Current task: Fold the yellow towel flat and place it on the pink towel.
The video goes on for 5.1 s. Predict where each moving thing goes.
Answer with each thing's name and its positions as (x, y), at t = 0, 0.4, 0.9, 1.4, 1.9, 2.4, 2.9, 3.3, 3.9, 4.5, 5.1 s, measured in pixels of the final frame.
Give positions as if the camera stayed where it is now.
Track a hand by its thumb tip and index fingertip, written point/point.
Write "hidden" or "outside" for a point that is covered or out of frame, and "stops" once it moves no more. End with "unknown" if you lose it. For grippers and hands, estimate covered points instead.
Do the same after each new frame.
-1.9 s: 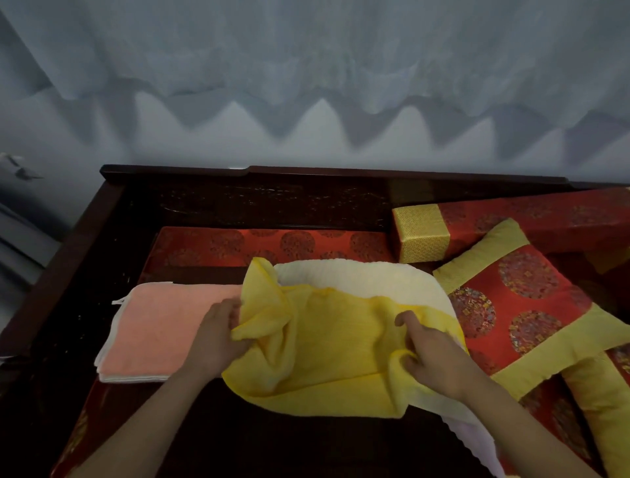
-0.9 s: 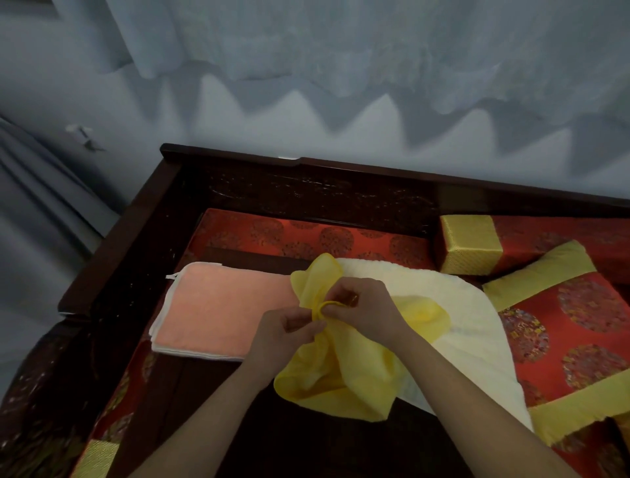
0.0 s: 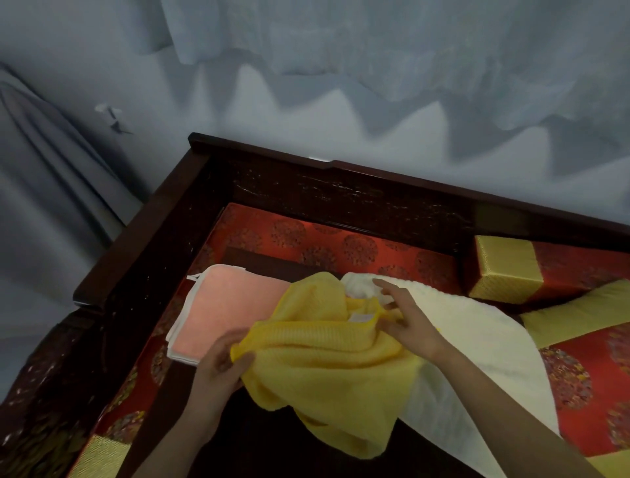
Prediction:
yellow towel: (330, 363) (327, 344) (321, 349) (356, 294) (615, 214) (611, 348) outside (556, 425) (489, 381) (471, 379) (457, 373)
left hand: (255, 356)/(255, 336) (232, 351)/(234, 347) (230, 356)/(230, 353) (240, 255)/(245, 243) (437, 130)/(460, 118) (457, 250)/(476, 243) (515, 185)/(543, 177) (413, 414)/(438, 420) (416, 313)/(417, 308) (409, 294)/(410, 319) (406, 285)/(404, 281)
right hand: (376, 324)/(372, 288) (338, 249)/(337, 247) (321, 282)/(317, 269) (430, 195)/(437, 195) outside outside outside outside (575, 380)/(572, 379) (533, 365)/(543, 364) (527, 368)/(536, 364)

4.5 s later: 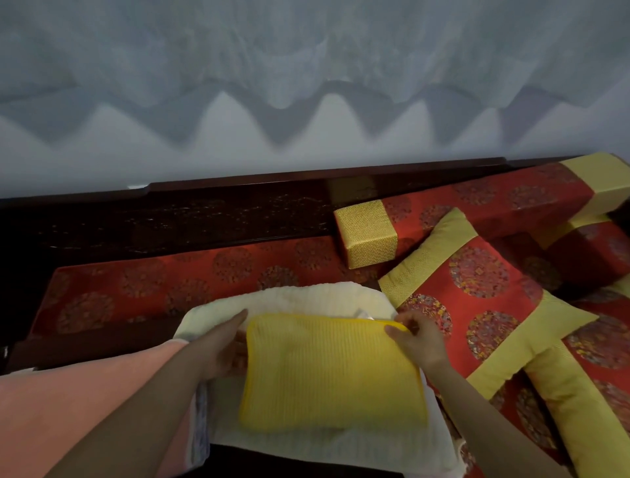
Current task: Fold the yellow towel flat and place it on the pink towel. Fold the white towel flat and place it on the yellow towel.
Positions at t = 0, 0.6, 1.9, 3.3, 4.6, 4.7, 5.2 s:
yellow towel: (333, 373) (330, 366) (97, 454) outside stops
cream white towel: (325, 442) (325, 442) (325, 442) (325, 442) (315, 387) (306, 397) (247, 428)
left hand: (250, 311)/(253, 340) (242, 304)/(240, 300) outside (267, 457)/(262, 467) (151, 366)/(136, 326) (117, 402)/(99, 358) outside
right hand: (388, 329)/(395, 324) (387, 332)/(391, 325) (236, 373)/(257, 347) (348, 401)/(357, 401) (382, 463)/(345, 434) outside/(334, 453) outside/(406, 462)

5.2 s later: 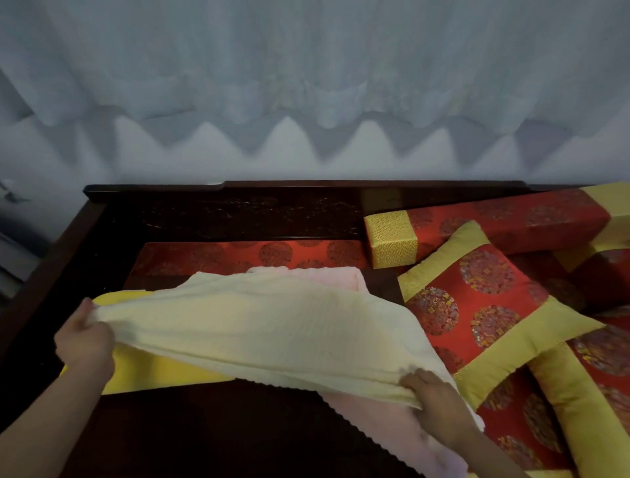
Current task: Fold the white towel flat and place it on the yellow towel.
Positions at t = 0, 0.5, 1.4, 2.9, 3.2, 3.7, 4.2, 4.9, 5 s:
cream white towel: (285, 330) (323, 340) (295, 356) (216, 334) (224, 332) (224, 217) (328, 208) (349, 333) (347, 328)
left hand: (98, 324)/(87, 302) (288, 286)/(261, 275) (297, 316)/(300, 310) (137, 341)/(141, 345) (137, 338)/(142, 344) (126, 168)/(134, 183) (223, 182)/(234, 179) (273, 301)/(277, 299) (277, 297)/(278, 294)
right hand: (419, 419)/(400, 393) (382, 343)/(367, 328) (318, 308)/(314, 304) (297, 315)/(293, 311) (288, 315)/(287, 307) (359, 165)/(366, 163) (431, 208)/(457, 208) (419, 316)/(428, 318) (413, 309)/(422, 313)

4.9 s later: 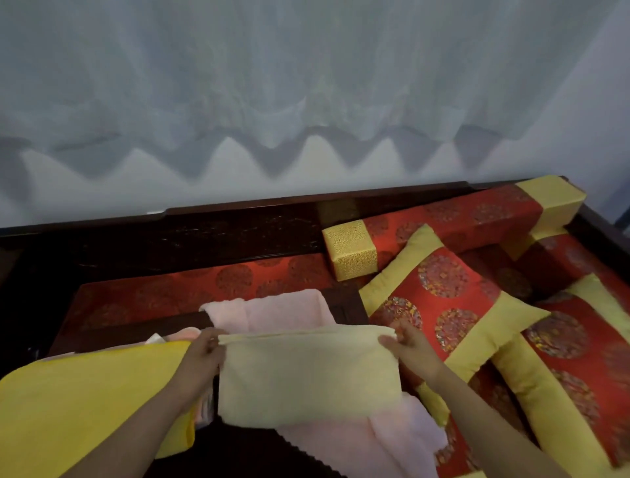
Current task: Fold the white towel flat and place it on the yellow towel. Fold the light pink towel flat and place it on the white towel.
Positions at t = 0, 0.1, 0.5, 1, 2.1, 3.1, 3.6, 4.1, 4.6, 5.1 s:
cream white towel: (310, 376) (309, 370) (309, 373) (313, 363) (111, 415) (66, 410) stops
light pink scalloped towel: (359, 439) (359, 439) (359, 439) (359, 439) (359, 439) (359, 439) (321, 357) (288, 338) (240, 402) (250, 403)
left hand: (226, 348)/(231, 344) (232, 340)/(232, 337) (250, 357)/(227, 362) (253, 354)/(236, 345) outside (265, 387)/(260, 381) (284, 367)/(283, 365) (211, 293)/(214, 290) outside (177, 336)/(175, 343)
right hand: (382, 339)/(391, 340) (376, 330)/(385, 333) (358, 350)/(368, 347) (362, 336)/(366, 332) (176, 380)/(193, 368) (311, 405)/(326, 400) (305, 444)/(317, 399) (357, 365)/(345, 349) (349, 416)/(338, 412) (359, 390)/(338, 372)

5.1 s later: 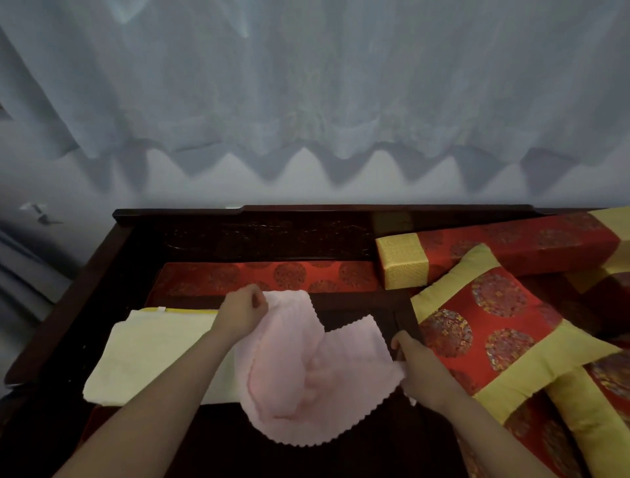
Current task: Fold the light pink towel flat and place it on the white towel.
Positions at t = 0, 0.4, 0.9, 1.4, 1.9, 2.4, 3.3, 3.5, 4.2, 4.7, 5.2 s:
light pink scalloped towel: (310, 375) (310, 365) (290, 349) (257, 370) (257, 371) (251, 362) (255, 363) (262, 357) (265, 321) (305, 250) (350, 241)
left hand: (261, 304)/(260, 308) (278, 302)/(269, 295) (251, 275)/(259, 268) (222, 314)/(235, 317) (224, 320)/(229, 324) (164, 365)/(154, 375) (174, 373)/(160, 374) (176, 373)/(164, 374) (177, 291)/(176, 299) (210, 157)/(209, 158) (250, 173)/(253, 179)
right hand: (412, 378)/(394, 357) (402, 350)/(381, 330) (343, 319)/(326, 306) (232, 311)/(229, 309) (233, 311)/(228, 308) (291, 327)/(286, 326) (285, 319)/(295, 322) (299, 315)/(292, 303) (350, 271)/(343, 273) (398, 229)/(399, 218) (448, 196)/(450, 204)

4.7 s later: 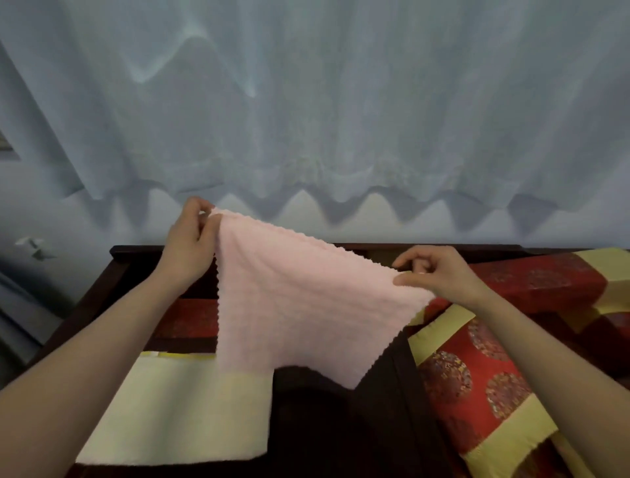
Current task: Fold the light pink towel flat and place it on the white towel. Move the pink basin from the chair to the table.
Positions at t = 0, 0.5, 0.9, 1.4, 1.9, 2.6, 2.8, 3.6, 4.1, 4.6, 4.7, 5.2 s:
light pink scalloped towel: (305, 301) (350, 293) (379, 355) (373, 443) (368, 446) (292, 361) (201, 365) (193, 398) (193, 398) hidden hidden hidden
left hand: (217, 211)/(215, 212) (254, 226)/(257, 231) (276, 334)/(285, 334) (294, 392)/(302, 394) (314, 408)/(289, 411) (231, 342)/(227, 329) (129, 355)/(134, 343) (128, 360)/(121, 339) (580, 451)/(555, 337) outside outside outside
right hand: (395, 281)/(396, 269) (442, 251)/(444, 258) (483, 348)/(492, 363) (439, 414)/(441, 418) (421, 422)/(437, 429) (364, 342)/(369, 329) (283, 341)/(290, 332) (272, 365)/(288, 357) outside unknown

